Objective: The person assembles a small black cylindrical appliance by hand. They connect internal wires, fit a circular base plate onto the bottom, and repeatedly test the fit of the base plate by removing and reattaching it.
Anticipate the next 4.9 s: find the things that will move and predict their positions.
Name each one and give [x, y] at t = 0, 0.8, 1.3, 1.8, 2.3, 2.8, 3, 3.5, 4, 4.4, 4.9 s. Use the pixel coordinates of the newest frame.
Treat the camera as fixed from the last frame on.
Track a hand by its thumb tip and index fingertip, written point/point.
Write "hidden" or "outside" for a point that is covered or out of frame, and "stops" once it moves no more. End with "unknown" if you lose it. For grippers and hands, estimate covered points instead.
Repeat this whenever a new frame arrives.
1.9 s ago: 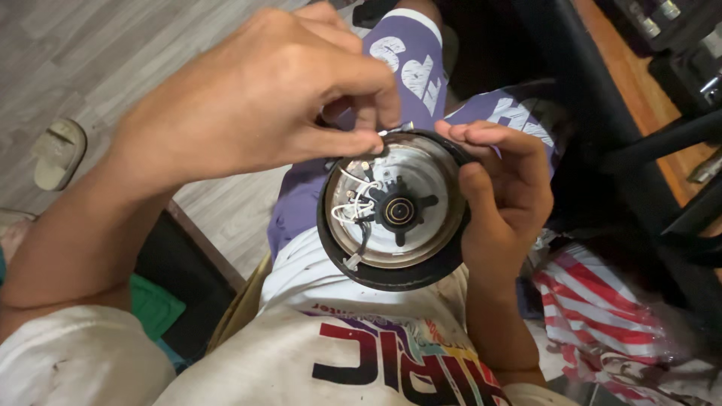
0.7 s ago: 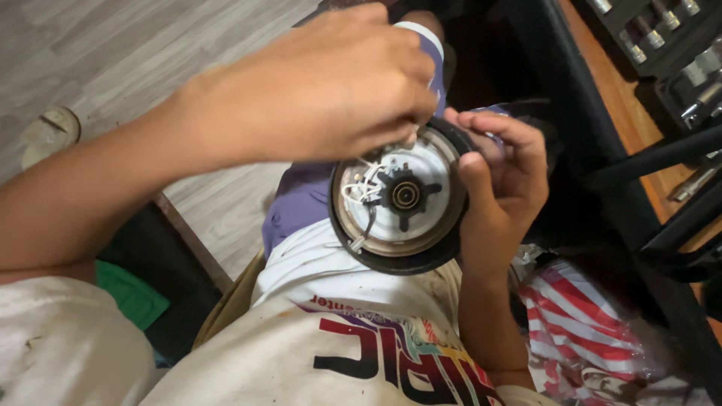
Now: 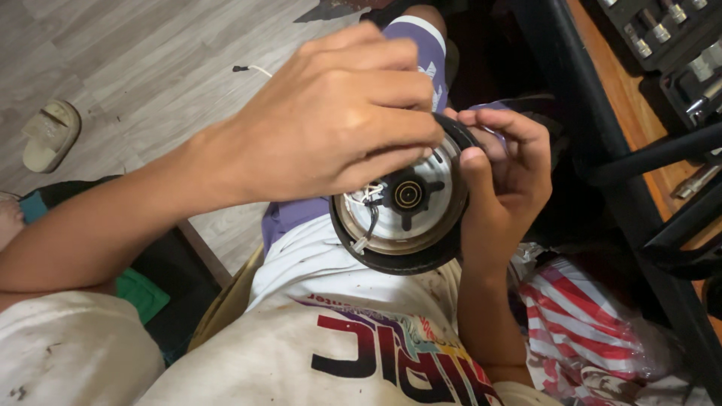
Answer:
black electric kettle body: [406, 195] [394, 202] [401, 187] [407, 188] [406, 188] [407, 196] [419, 179] [418, 186] stops
left hand: [427, 161]/[421, 143] [381, 144]/[375, 134] [379, 141]/[381, 119] [394, 129]/[409, 110] [412, 124]/[396, 112] [383, 130]/[390, 126] [419, 122]/[406, 126] [407, 128]/[423, 113] [406, 127]/[411, 117] [405, 135]/[414, 129] [411, 144]/[417, 134]
right hand: [467, 147]/[486, 125] [457, 163]/[480, 139] [463, 144]/[481, 122] [464, 147]/[483, 125] [465, 150]/[485, 124] [469, 149]/[486, 125] [477, 136]/[496, 106] [474, 144]/[495, 111] [471, 144]/[493, 105] [466, 143]/[489, 110] [467, 143]/[487, 112]

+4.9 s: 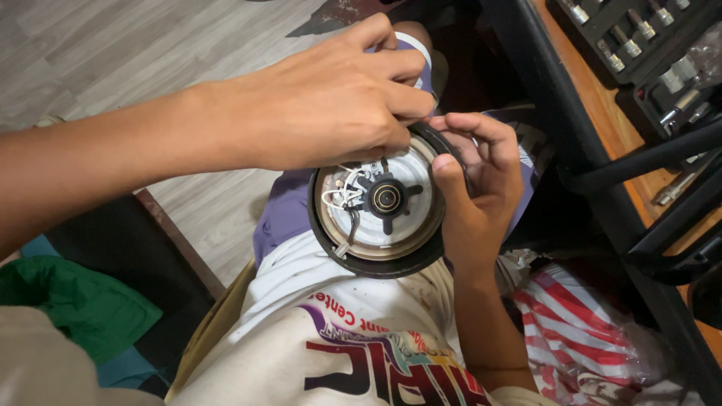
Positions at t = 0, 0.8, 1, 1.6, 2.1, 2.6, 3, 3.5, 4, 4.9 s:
left hand: [380, 160]/[386, 149] [379, 135]/[381, 134] [382, 143]/[391, 120] [368, 153]/[365, 138] [366, 147]/[366, 138] [372, 153]/[369, 142] [382, 149]/[366, 138] [382, 145]/[364, 137] [386, 157]/[365, 148] [366, 158]/[368, 144]

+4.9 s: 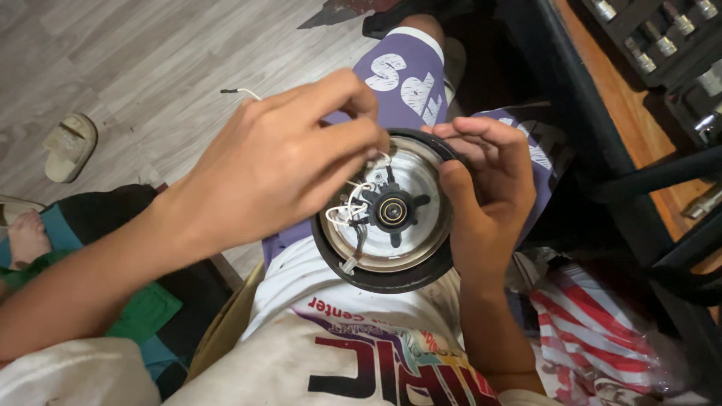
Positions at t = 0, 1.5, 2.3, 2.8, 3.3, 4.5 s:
black electric kettle body: [391, 211] [375, 234] [394, 210] [396, 205] [401, 197] [423, 144]
left hand: [375, 158]/[377, 143] [332, 234]/[342, 208] [324, 219]/[347, 185] [320, 177]/[348, 150] [256, 142]/[266, 194] [436, 39]/[459, 60]
right hand: [445, 160]/[462, 131] [440, 201]/[464, 171] [451, 158]/[471, 132] [453, 156]/[473, 130] [461, 148]/[458, 125] [516, 178]/[491, 148]

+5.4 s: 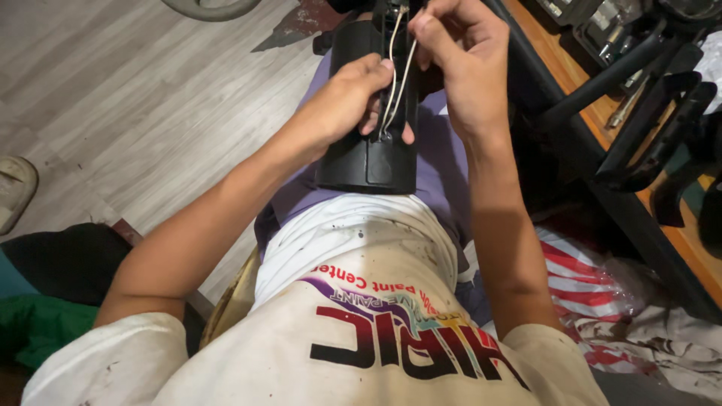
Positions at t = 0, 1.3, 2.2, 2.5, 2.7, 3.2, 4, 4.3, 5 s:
black electric kettle body: [370, 113] [369, 134] [380, 137] [381, 137] [380, 138] [371, 136] stops
left hand: [390, 56]/[398, 81] [392, 126]/[371, 108] [389, 133]/[381, 107] [387, 138]/[375, 85] [391, 138]/[377, 89] [369, 154]/[359, 154] [382, 185]/[360, 183] stops
right hand: [423, 21]/[422, 22] [413, 129]/[418, 133] [408, 133]/[413, 132] [410, 133]/[416, 131] [413, 133]/[417, 133] [419, 141]/[424, 145] [417, 163]/[423, 166] [414, 166]/[421, 169] [412, 170]/[418, 171]

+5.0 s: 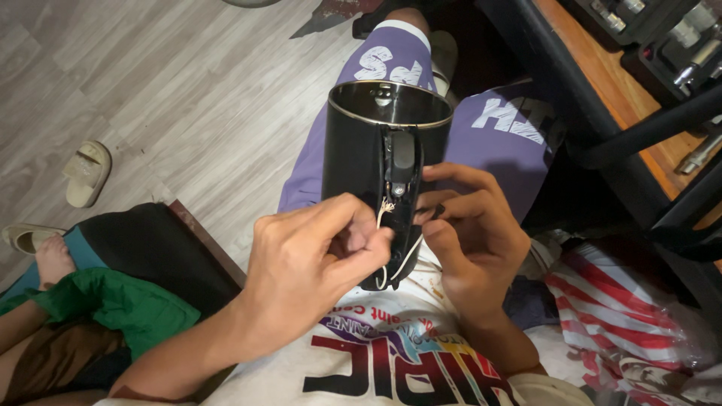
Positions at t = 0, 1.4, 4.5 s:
black electric kettle body: [380, 175] [386, 171] [394, 129]
left hand: [389, 235]/[360, 231] [390, 240]/[395, 211] [461, 31]/[470, 43]
right hand: [426, 220]/[434, 218] [421, 225]/[430, 234] [510, 13]/[504, 23]

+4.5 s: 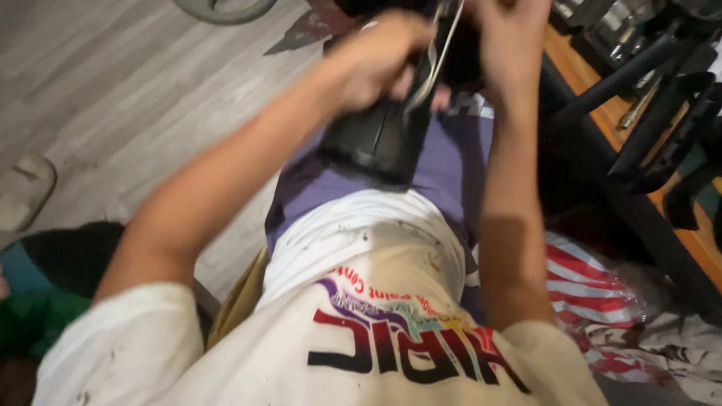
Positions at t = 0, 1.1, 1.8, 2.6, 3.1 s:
black electric kettle body: [381, 113] [387, 151] [382, 153] [380, 148] [380, 123]
left hand: [433, 24]/[439, 37] [413, 217]/[419, 188] [414, 223]/[419, 192] [412, 204]/[414, 175] [411, 151]/[411, 124]
right hand: [475, 0]/[470, 11] [436, 194]/[445, 198] [436, 194]/[444, 205] [436, 195]/[441, 191] [439, 151]/[441, 144]

